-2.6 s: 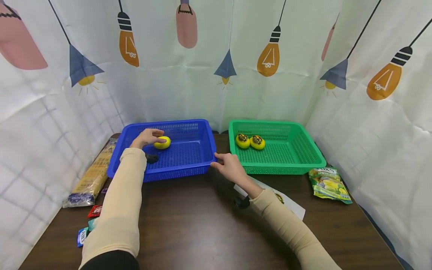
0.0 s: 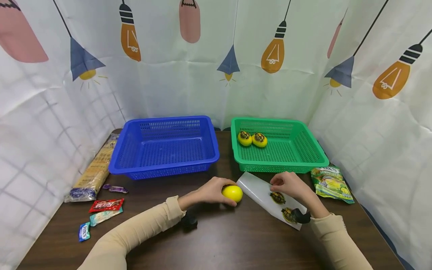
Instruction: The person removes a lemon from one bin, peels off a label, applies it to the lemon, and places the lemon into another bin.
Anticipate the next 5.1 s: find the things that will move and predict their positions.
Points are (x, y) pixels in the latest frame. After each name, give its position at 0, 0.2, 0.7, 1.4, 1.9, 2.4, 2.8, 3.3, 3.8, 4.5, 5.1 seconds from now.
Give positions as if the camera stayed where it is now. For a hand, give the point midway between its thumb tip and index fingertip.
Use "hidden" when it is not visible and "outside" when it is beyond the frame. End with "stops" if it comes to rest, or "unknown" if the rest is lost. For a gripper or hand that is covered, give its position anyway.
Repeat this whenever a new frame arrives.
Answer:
dark green and gold label sticker: (278, 197) (278, 197) (277, 198) (277, 198) (263, 182) (233, 192) (234, 195) (234, 197) (233, 195) stops
left hand: (231, 198) (231, 196) (228, 197) (224, 197) (223, 194) (223, 193) (223, 192) (224, 192) (225, 193) (226, 193) (227, 196)
right hand: (264, 189) (268, 193) (270, 198) (272, 196) (257, 181) (225, 189) (223, 192) (224, 192) (228, 195) (229, 194) (224, 192)

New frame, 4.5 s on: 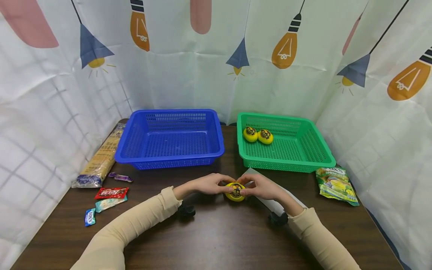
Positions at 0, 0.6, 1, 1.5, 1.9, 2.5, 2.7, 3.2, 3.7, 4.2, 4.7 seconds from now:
left hand: (229, 189) (230, 191) (229, 194) (230, 194) (232, 195) (234, 196) (234, 197) (234, 199) (234, 198) (231, 195) (229, 194)

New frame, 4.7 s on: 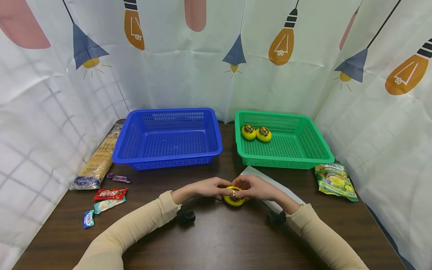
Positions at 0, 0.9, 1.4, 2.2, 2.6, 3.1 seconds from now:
yellow lemon: (234, 196) (233, 196) (235, 194) (249, 155) (268, 121) (279, 116)
dark green and gold label sticker: (234, 195) (234, 196) (237, 192) (253, 153) (271, 120) (282, 114)
left hand: (228, 193) (227, 196) (226, 194) (229, 160) (238, 154) (240, 154)
right hand: (227, 192) (229, 194) (225, 197) (242, 158) (261, 122) (271, 114)

